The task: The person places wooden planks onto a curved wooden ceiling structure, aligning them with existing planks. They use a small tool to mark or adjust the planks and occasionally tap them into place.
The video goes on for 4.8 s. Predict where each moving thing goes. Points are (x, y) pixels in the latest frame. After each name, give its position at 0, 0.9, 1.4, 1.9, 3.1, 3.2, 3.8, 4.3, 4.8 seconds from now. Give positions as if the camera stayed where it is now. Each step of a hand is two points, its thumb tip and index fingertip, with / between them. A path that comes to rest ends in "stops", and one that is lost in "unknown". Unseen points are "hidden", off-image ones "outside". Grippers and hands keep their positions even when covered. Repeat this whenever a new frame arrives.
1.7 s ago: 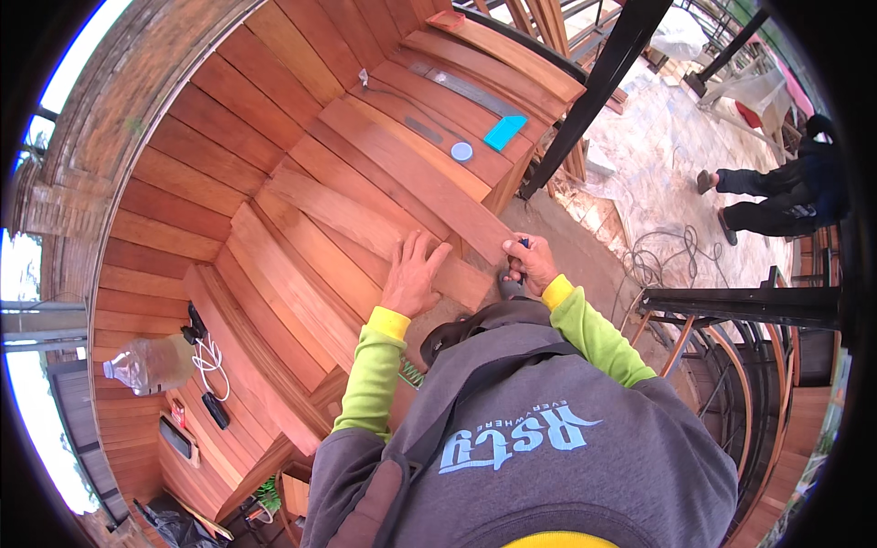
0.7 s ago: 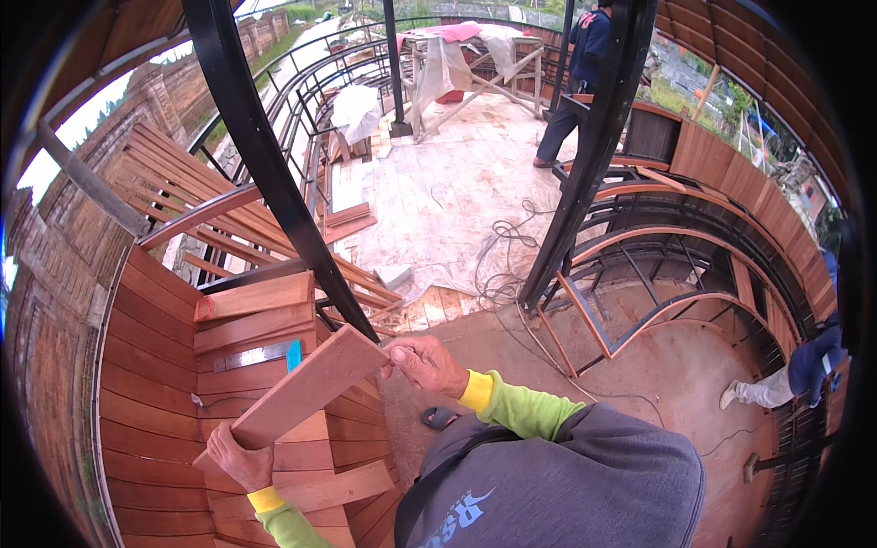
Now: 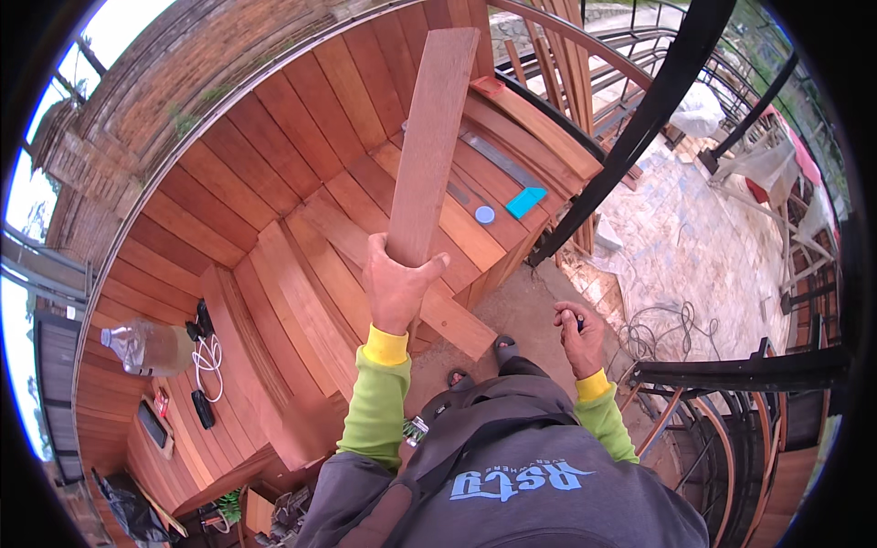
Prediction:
darker reddish-brown wooden plank: (430, 153) (336, 279) (355, 312) (399, 244) (416, 251) (415, 251) (419, 249) (419, 256) (425, 250)
lighter orange wooden plank: (359, 249) (403, 291) (416, 281) (540, 222) (521, 232) (520, 233) (519, 246) (495, 260) (438, 263)
dark blue marker pen: (578, 323) (467, 313) (485, 313) (573, 297) (565, 296) (567, 297) (569, 304) (549, 307) (493, 301)
left hand: (442, 257)/(398, 240) (392, 344)/(347, 360) (399, 327)/(354, 345) (431, 256)/(406, 271) (485, 334)/(449, 303) (486, 333)/(450, 303) (490, 328)/(451, 297) (474, 330)/(448, 300) (426, 280)/(424, 275)
right hand: (565, 311)/(556, 308) (452, 313)/(461, 316) (471, 310)/(481, 316) (559, 290)/(567, 303) (550, 289)/(556, 302) (550, 289)/(555, 302) (550, 298)/(555, 309) (531, 303)/(538, 317) (475, 296)/(480, 309)

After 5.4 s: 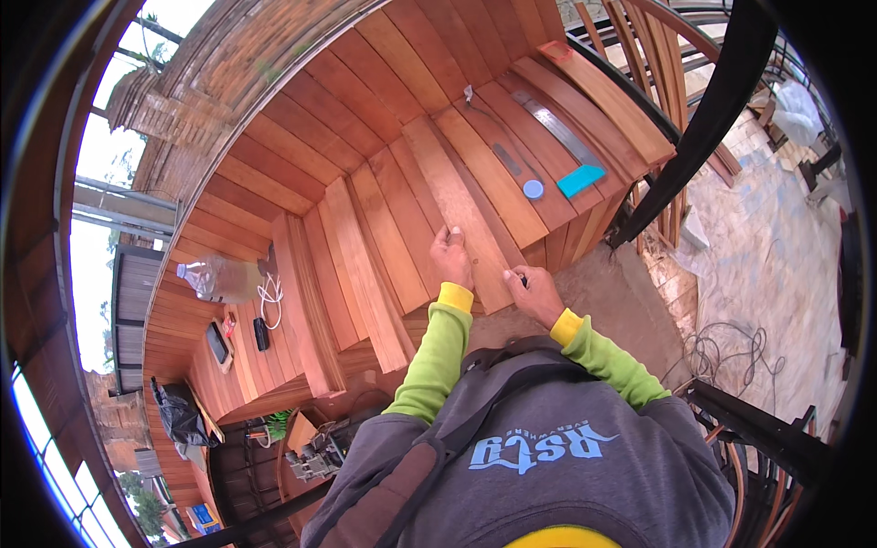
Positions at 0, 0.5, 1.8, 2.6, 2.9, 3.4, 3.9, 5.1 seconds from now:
lighter orange wooden plank: (456, 208) (469, 207) (470, 207) (471, 208) stops
dark blue marker pen: (523, 281) (544, 294) (553, 294) stops
left hand: (457, 226)/(461, 219) (465, 222)/(465, 218) (468, 227)/(463, 223) (466, 226)/(463, 223) (489, 248)/(456, 234) (523, 303)/(498, 257) (524, 301)/(499, 261) (522, 305)/(501, 265)
right hand: (505, 273)/(509, 277) (526, 289)/(524, 293) (536, 286)/(533, 293) (533, 288)/(531, 294) (532, 289)/(529, 297) (530, 290)/(531, 300) (546, 292)/(541, 293) (543, 291)/(536, 293)

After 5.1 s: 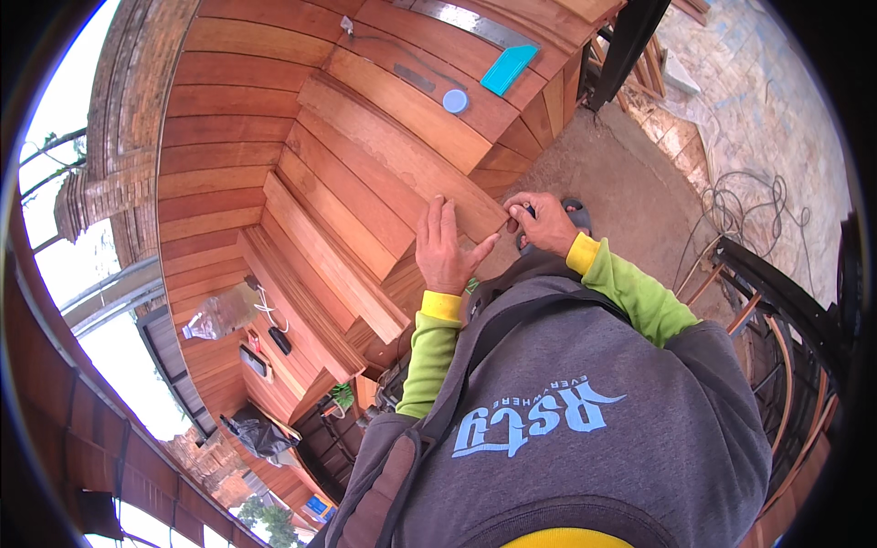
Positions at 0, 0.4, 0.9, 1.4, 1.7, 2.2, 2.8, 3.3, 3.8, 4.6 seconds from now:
left hand: (493, 235)/(451, 201) (494, 235)/(452, 202) (493, 235)/(452, 202) (494, 236)/(453, 202) (492, 236)/(453, 202) (495, 234)/(455, 200) (468, 195)/(423, 174) (377, 113)/(347, 129) (355, 100)/(332, 124) (350, 102)/(325, 125)

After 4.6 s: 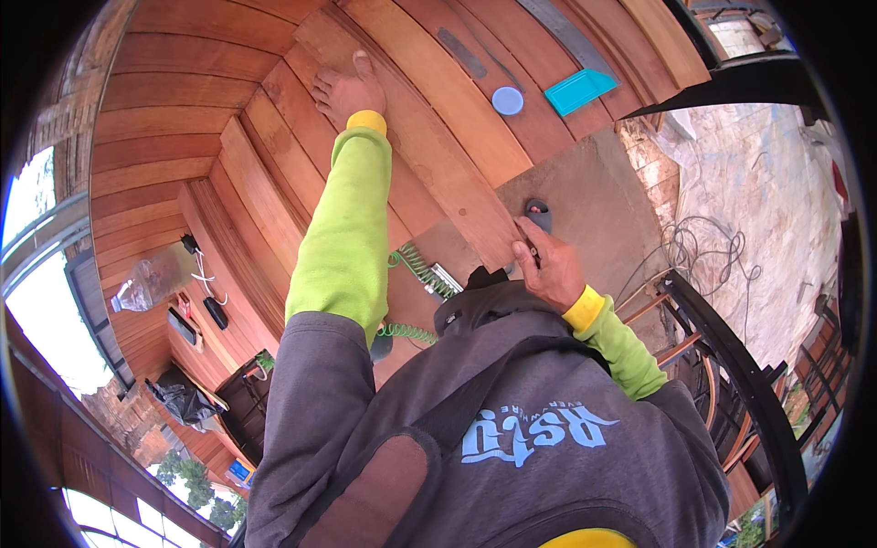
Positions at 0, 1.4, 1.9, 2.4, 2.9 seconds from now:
dark blue marker pen: (534, 256) hidden hidden (523, 263) (522, 273)
right hand: (512, 249)/(523, 222) (473, 242)/(508, 220) (472, 243)/(508, 218) (536, 235)/(519, 248) (526, 232)/(482, 246)

